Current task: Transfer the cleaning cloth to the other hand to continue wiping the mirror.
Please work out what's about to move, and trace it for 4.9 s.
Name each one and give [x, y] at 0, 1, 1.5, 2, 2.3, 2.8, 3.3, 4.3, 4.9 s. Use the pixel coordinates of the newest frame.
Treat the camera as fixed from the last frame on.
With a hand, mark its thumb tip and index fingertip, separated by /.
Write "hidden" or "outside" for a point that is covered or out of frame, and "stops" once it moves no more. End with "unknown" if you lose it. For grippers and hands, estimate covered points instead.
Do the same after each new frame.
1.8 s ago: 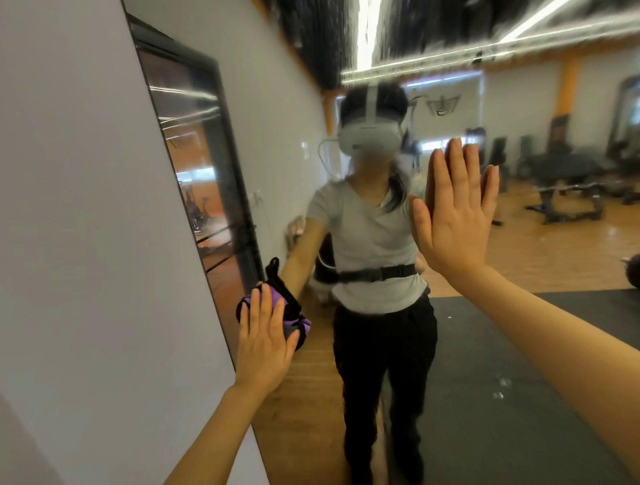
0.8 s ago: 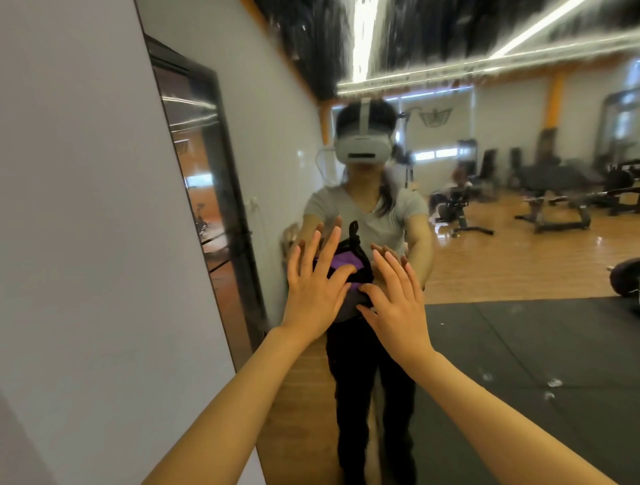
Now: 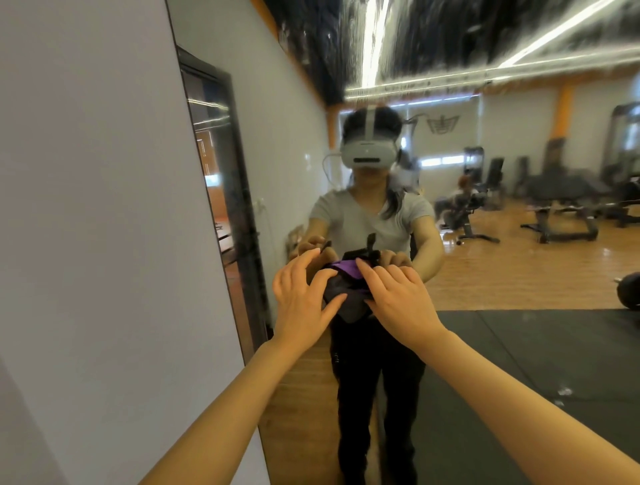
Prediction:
black and purple cleaning cloth: [350, 285] [398, 228] [407, 220] [404, 209] [412, 212] [404, 188] [391, 288] [403, 283] [445, 199]
left hand: [340, 292]/[331, 271] [349, 243]/[346, 206] stops
right hand: [368, 297]/[363, 258] [385, 241]/[375, 219] [399, 222]/[415, 187] [398, 205]/[399, 195] [388, 222]/[400, 190] [381, 194]/[394, 161] [364, 300]/[373, 266] [374, 294]/[375, 265] [418, 208]/[430, 175]

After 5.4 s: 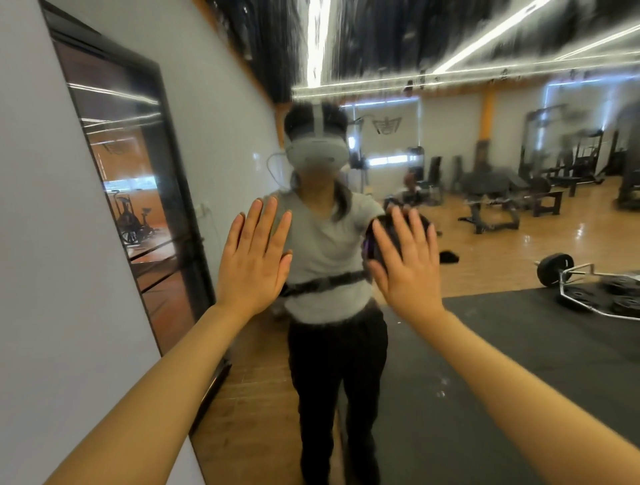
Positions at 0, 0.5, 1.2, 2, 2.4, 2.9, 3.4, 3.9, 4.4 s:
black and purple cleaning cloth: [399, 242] [416, 174] [446, 179] [446, 269] [486, 152] [469, 274] [505, 146] [501, 262] [536, 167]
left hand: [290, 246]/[282, 205] [290, 246]/[282, 207] [288, 246]/[283, 204] [369, 236]/[371, 196] stops
right hand: [370, 252]/[376, 216] [392, 185]/[403, 148] [418, 192]/[430, 153] [417, 278]/[422, 246] [462, 163]/[471, 124] [440, 280]/[446, 247] [481, 154]/[499, 115] [476, 267]/[489, 235] [512, 175]/[531, 136]

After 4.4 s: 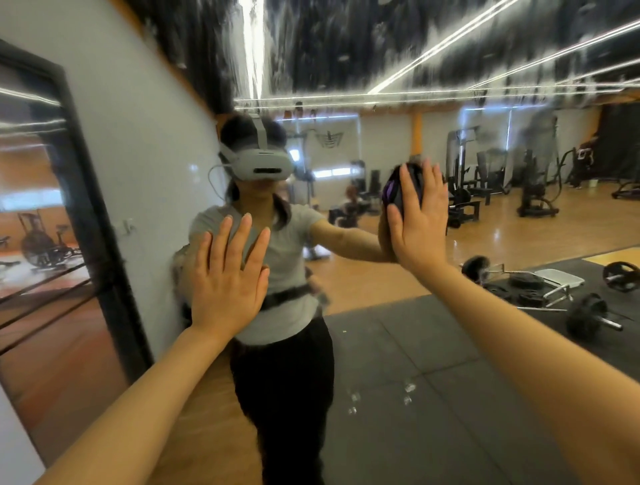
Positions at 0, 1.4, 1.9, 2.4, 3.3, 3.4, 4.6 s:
black and purple cleaning cloth: [411, 193] [432, 216] [442, 223] [457, 181] [471, 157] [470, 160] [494, 166]
left hand: [264, 262]/[260, 224] [372, 266]/[364, 229] [372, 266]/[361, 230] [372, 267]/[361, 231] [377, 266]/[366, 229] [375, 267]/[366, 231] [439, 235]/[436, 197]
right hand: [392, 200]/[406, 165] [409, 232]/[409, 199] [419, 242]/[420, 207] [436, 195]/[440, 160] [451, 167]/[459, 132] [450, 171]/[458, 137] [477, 177]/[476, 146]

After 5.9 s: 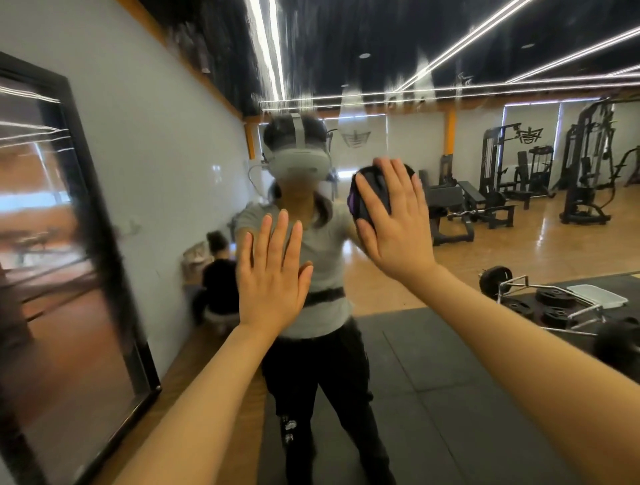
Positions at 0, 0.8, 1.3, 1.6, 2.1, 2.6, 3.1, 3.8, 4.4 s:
black and purple cleaning cloth: [384, 194] [422, 148] [404, 288] [408, 276] [459, 124] [454, 265] [487, 148] [474, 253] [504, 184]
left hand: [308, 261]/[291, 221] [309, 259]/[292, 220] [310, 259]/[293, 219] [307, 258]/[290, 216] [359, 232]/[346, 191] [380, 230]/[365, 189] stops
right hand: [361, 209]/[365, 170] [398, 161]/[412, 119] [379, 301]/[383, 266] [383, 291]/[386, 255] [434, 145]/[437, 100] [429, 280]/[431, 245] [461, 166]/[473, 123] [448, 264]/[454, 228] [476, 196]/[492, 157]

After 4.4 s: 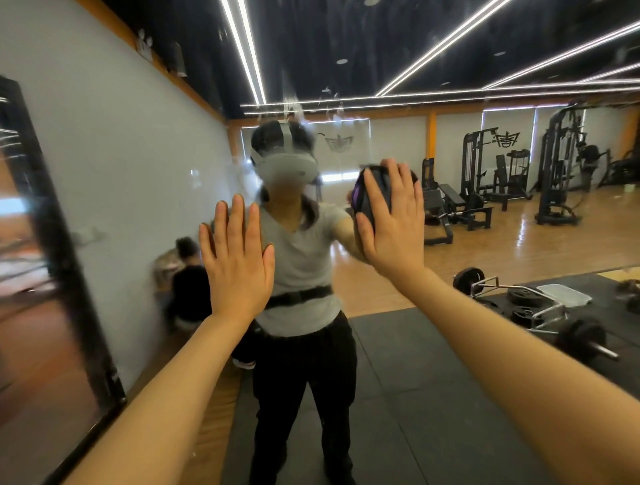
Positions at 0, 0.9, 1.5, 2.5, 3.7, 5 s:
black and purple cleaning cloth: [385, 194] [411, 156] [406, 263] [425, 261] [443, 253] [473, 234]
left hand: [268, 239]/[246, 199] [268, 241]/[247, 201] [299, 259]/[280, 221] [347, 250]/[348, 211] [349, 249]/[350, 209] [417, 229]/[410, 187]
right hand: [361, 206]/[373, 167] [389, 170]/[402, 132] [382, 275]/[390, 239] [403, 271]/[413, 239] [420, 264]/[432, 231] [449, 250]/[452, 214]

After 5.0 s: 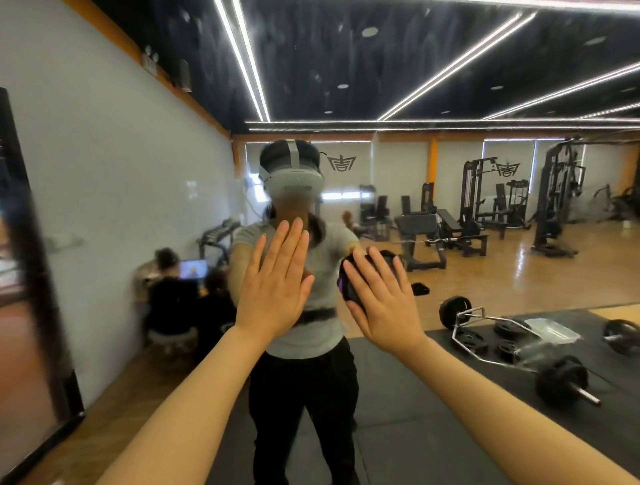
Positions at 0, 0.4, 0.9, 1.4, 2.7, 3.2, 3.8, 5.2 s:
black and purple cleaning cloth: [370, 277] [404, 168] [386, 291] [443, 158] [472, 186] [468, 294] [502, 186] [507, 293]
left hand: [309, 269]/[299, 224] [310, 270]/[300, 225] [313, 270]/[300, 225] [370, 257]/[363, 212] [390, 251]/[374, 207] [399, 257]/[388, 214] [429, 261]/[431, 219] [432, 259]/[429, 217]
right hand: [347, 292]/[348, 255] [382, 179]/[390, 142] [364, 303]/[370, 269] [419, 168]/[430, 130] [446, 200]/[458, 161] [444, 305]/[452, 270] [478, 197]/[493, 163] [485, 297]/[496, 269]

